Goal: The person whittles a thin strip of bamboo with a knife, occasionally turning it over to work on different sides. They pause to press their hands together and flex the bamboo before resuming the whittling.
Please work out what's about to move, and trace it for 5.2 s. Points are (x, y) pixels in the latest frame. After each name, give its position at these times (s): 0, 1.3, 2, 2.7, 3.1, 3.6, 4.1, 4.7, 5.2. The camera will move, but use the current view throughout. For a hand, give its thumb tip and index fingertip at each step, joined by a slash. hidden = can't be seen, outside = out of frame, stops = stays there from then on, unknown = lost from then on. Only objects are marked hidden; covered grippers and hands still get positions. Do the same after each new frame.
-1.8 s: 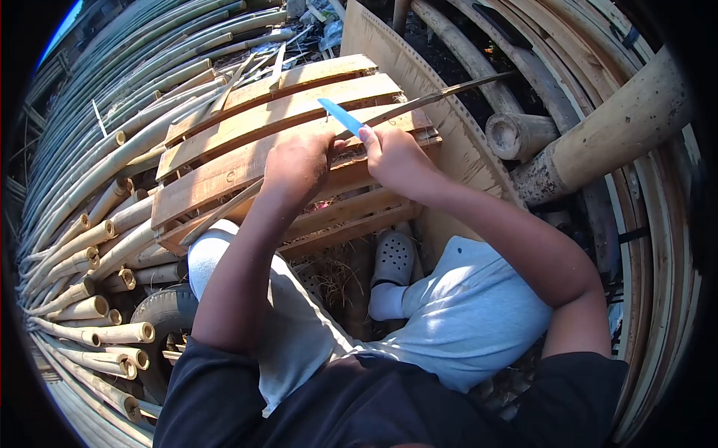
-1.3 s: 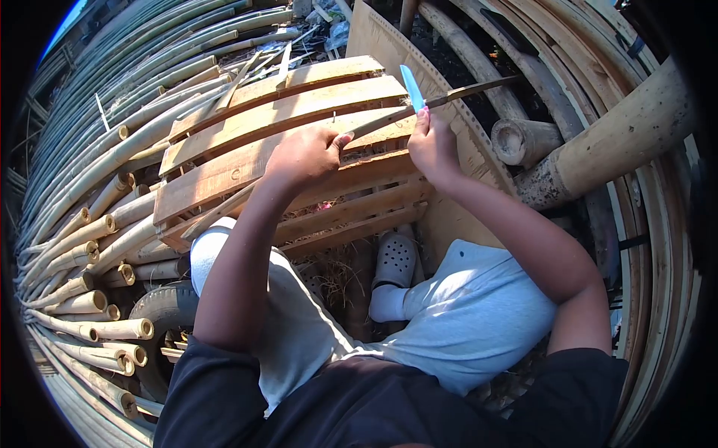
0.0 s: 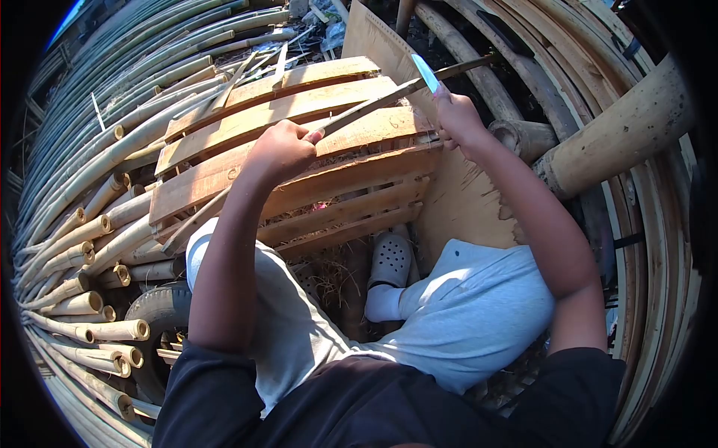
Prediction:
long thin bamboo strip: (330, 128) (340, 134) (344, 138) (343, 138) (342, 131) (344, 124) (327, 134) (328, 139) (327, 145)
knife with pink-purple handle: (435, 87) (431, 85) (414, 104) (381, 120) (391, 114) (392, 121) (389, 124) stops
left hand: (320, 135)/(307, 156) (317, 148)/(286, 175) (320, 154)/(288, 171) (328, 150)/(306, 159) (312, 157)/(302, 149) (322, 133)/(317, 127) (303, 192)/(302, 186) (309, 213)/(303, 204) (305, 200)/(301, 194)
right hand: (434, 86)/(429, 108) (433, 86)/(435, 105) (421, 109)/(421, 104) (391, 128)/(393, 128) (398, 122)/(400, 124) (400, 127)/(407, 130) stops

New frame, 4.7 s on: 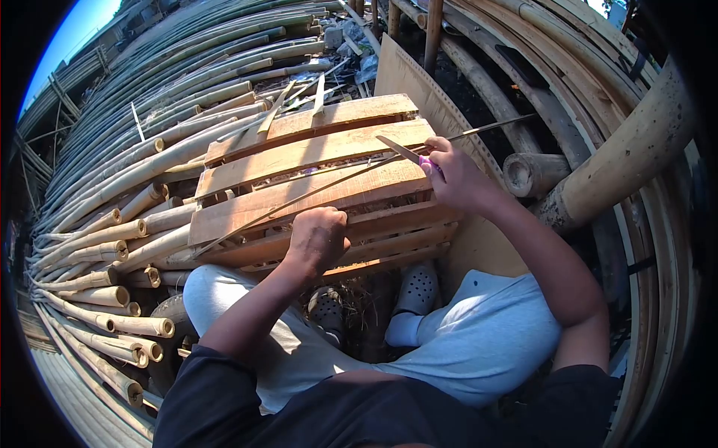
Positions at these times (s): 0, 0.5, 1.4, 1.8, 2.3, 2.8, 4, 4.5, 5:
long thin bamboo strip: (359, 172) (359, 178) (356, 180) (361, 188) (356, 198) (365, 196) (324, 170) (332, 174) (335, 174)
knife with pink-purple handle: (416, 159) (415, 164) (426, 147) (420, 157) (412, 163) (416, 151) (411, 135) (386, 138) (361, 162)
left hand: (340, 238)/(335, 229) (337, 226)/(333, 220) (323, 202)/(313, 204) (327, 209)/(313, 215) (324, 215)/(306, 219) (342, 220)/(331, 218) (300, 194)/(291, 192) (300, 203)/(295, 201) (299, 203)/(296, 198)
right hand: (427, 164)/(432, 166) (424, 167)/(430, 168) (435, 153)/(441, 159) (428, 152)/(434, 163) (417, 158)/(426, 179) (406, 156)/(416, 177) (424, 146)/(424, 149) (390, 141)/(397, 139) (365, 162)/(378, 177)

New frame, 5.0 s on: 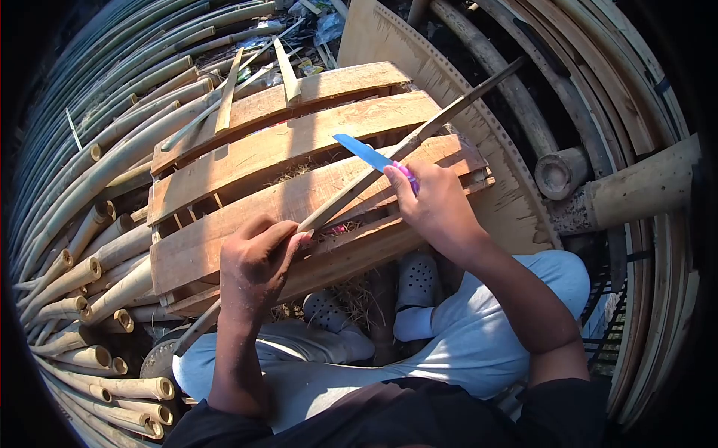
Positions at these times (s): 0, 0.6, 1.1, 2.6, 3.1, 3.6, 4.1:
long thin bamboo strip: (353, 188) (349, 194) (364, 201) (347, 188) stops
knife with pink-purple handle: (384, 165) (396, 156) (427, 139) (403, 159) (401, 157) (400, 154) (427, 126)
left hand: (307, 237)/(301, 229) (310, 240)/(300, 233) (308, 265)/(296, 255) (286, 235)/(273, 231) stops
right hand: (393, 167)/(407, 184) (401, 161)/(415, 182) (405, 153)/(419, 169) (407, 161)/(413, 183) (406, 166)/(416, 182) (408, 157)/(418, 183) (425, 135)/(428, 167)

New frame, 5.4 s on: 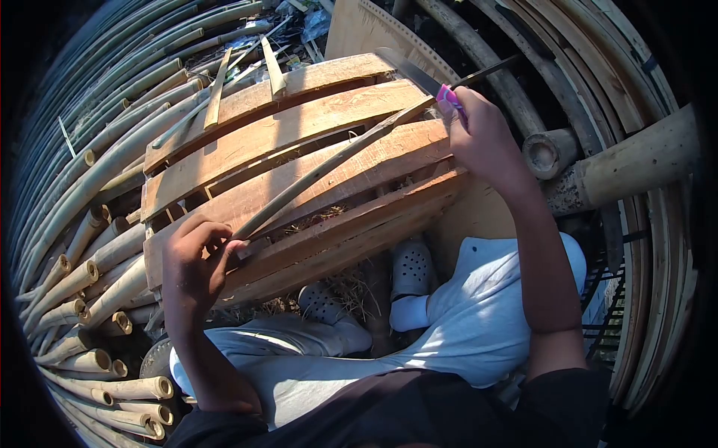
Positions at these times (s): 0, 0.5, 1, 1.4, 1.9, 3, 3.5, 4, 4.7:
long thin bamboo strip: (315, 175) (308, 178) (301, 183) stops
knife with pink-purple handle: (433, 87) (390, 129) (351, 156) (348, 184) stops
left hand: (239, 245)/(225, 238) (210, 260)/(201, 247) (223, 243)/(221, 195) (346, 264)/(320, 190) (403, 338)/(317, 219) (396, 318)/(391, 256) (390, 304)/(374, 234) (399, 387)/(413, 358) (343, 358)/(411, 258)
right hand: (444, 106)/(450, 109) (404, 145)/(412, 144) (367, 183)/(368, 145) (338, 229)/(324, 156) (332, 352)/(297, 212) (338, 392)/(297, 267) (326, 375)/(320, 316) (340, 367)/(317, 198) (349, 369)/(311, 205)

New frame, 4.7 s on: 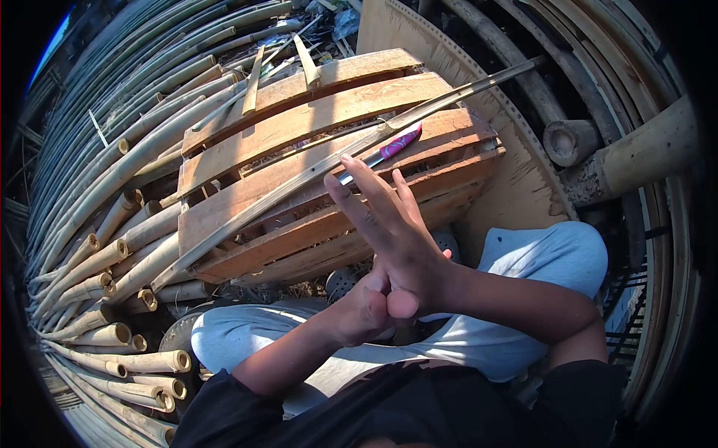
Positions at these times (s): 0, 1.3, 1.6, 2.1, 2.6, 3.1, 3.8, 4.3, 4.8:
long thin bamboo strip: (332, 161) (327, 165) (328, 161) (321, 172) (347, 166) (361, 165) (363, 174) (354, 165) (348, 173)
knife with pink-purple handle: (378, 157) (383, 154) (388, 157) (434, 144) (444, 150) (435, 146) (415, 157) (458, 94) (459, 103)
left hand: (361, 305)/(434, 230) (287, 200)/(287, 174) (267, 208)/(270, 172) (238, 239)/(239, 222) (297, 216)/(286, 192) (309, 205)/(299, 194) (329, 205)/(320, 187) (321, 198)/(313, 178) (318, 194)/(309, 185)
right hand: (365, 322)/(342, 170) (402, 169)/(390, 149) (408, 163)/(402, 152) (450, 144)/(452, 136) (453, 155)/(459, 149) (451, 148)/(451, 139) (426, 156)/(426, 147) (466, 91)/(470, 98) (455, 109)/(466, 125)

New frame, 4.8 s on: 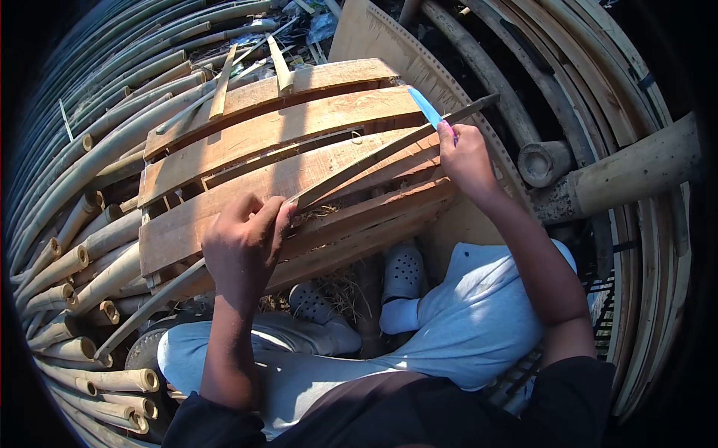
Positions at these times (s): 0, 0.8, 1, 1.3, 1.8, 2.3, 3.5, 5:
long thin bamboo strip: (320, 189) (327, 188) (330, 187) (330, 187) (329, 190) (329, 192) stops
knife with pink-purple handle: (436, 120) (449, 114) (427, 122) (411, 131) (415, 128) (397, 138) (394, 145) (393, 127)
left hand: (289, 212)/(279, 202) (295, 214)/(285, 209) (296, 211)/(285, 208) (298, 213)/(286, 209) (297, 215)/(285, 209) (302, 218)/(291, 212) (310, 221)/(299, 217) (276, 250)/(260, 248)
right hand: (433, 126)/(442, 143) (443, 119)/(444, 143) (434, 120)/(441, 150) (414, 132)/(430, 160) (414, 136)/(422, 164) (405, 140)/(417, 172) (400, 149)/(413, 175) (403, 139)/(404, 134)

